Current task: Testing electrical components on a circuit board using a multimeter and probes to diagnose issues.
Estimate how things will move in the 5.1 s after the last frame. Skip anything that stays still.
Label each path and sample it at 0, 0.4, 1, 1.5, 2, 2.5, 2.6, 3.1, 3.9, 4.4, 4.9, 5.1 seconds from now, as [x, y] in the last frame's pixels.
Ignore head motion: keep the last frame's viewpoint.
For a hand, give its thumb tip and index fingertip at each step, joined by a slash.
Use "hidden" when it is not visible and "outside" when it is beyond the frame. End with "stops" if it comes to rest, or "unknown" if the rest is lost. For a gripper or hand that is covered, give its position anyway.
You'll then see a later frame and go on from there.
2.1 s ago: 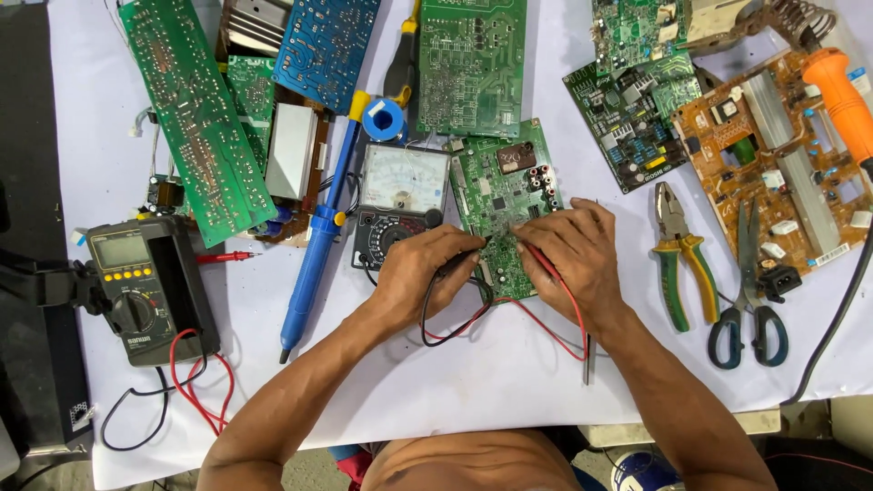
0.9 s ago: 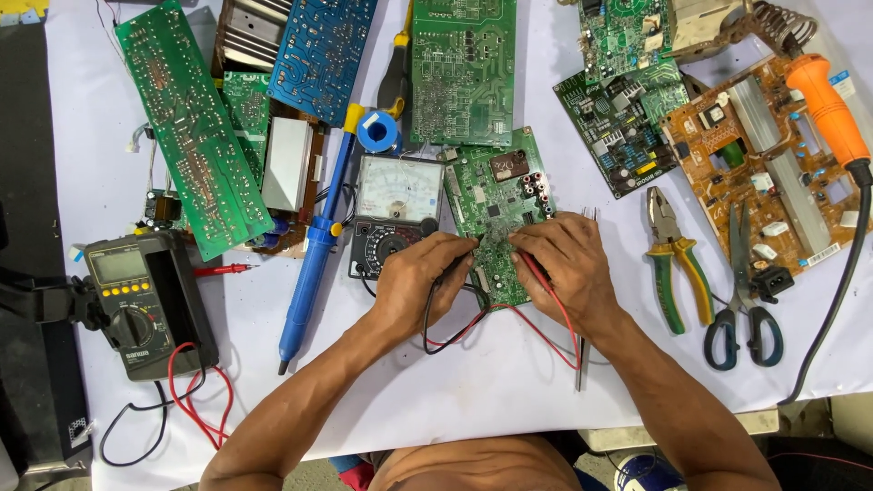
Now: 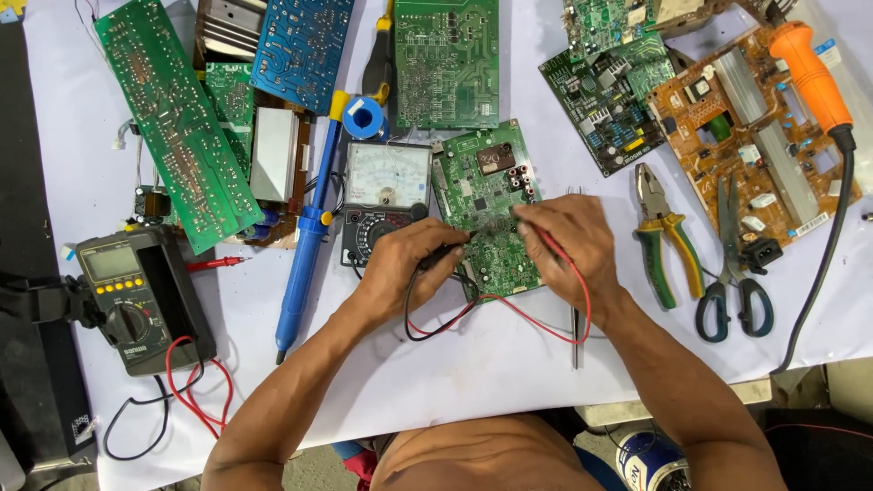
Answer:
black multimeter probe: [441, 254] [445, 258] [420, 221] [445, 190] [458, 206] [460, 205] [460, 203] [460, 209] [460, 203] [462, 210] [458, 207] [455, 206]
red multimeter probe: [550, 241] [550, 218] [579, 146] [536, 179] [518, 187] [515, 193] [517, 192] stops
green circuit board with RCA jacks: [490, 210] [488, 212] [508, 143] [471, 147] [477, 143] stops
left hand: [458, 252]/[469, 240] [463, 254]/[473, 240] [436, 225]/[438, 204] [458, 179]/[452, 164] [474, 194]/[472, 183] [472, 193]/[470, 181] [471, 193]/[471, 181] [475, 195]/[473, 183] [474, 189]/[472, 175] [475, 196]/[475, 182] [469, 193]/[468, 182] [468, 192]/[466, 181]
right hand: [525, 222]/[514, 208] [527, 213]/[539, 195] [556, 148]/[565, 128] [511, 165]/[501, 146] [492, 180]/[494, 169] stops

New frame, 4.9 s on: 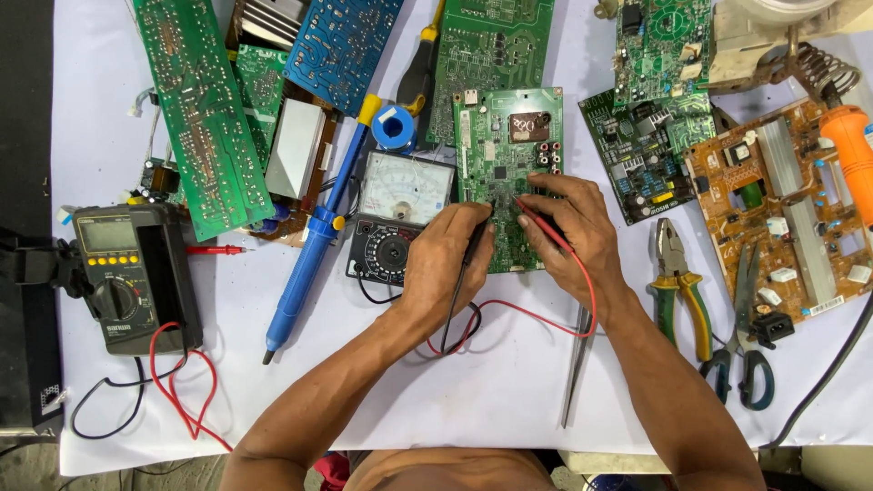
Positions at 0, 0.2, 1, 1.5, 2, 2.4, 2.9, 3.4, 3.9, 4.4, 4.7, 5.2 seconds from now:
long metal tweezers: [580, 340] [580, 340] [580, 340] [580, 340] [583, 321] [581, 319] [581, 319] [577, 319] [582, 324] stops
right hand: [522, 216]/[520, 199] [519, 216]/[518, 198] [515, 216]/[512, 201] [512, 214]/[512, 198] [510, 209]/[502, 190] [505, 212]/[499, 194] [514, 208]/[512, 195] [517, 213]/[515, 200] stops

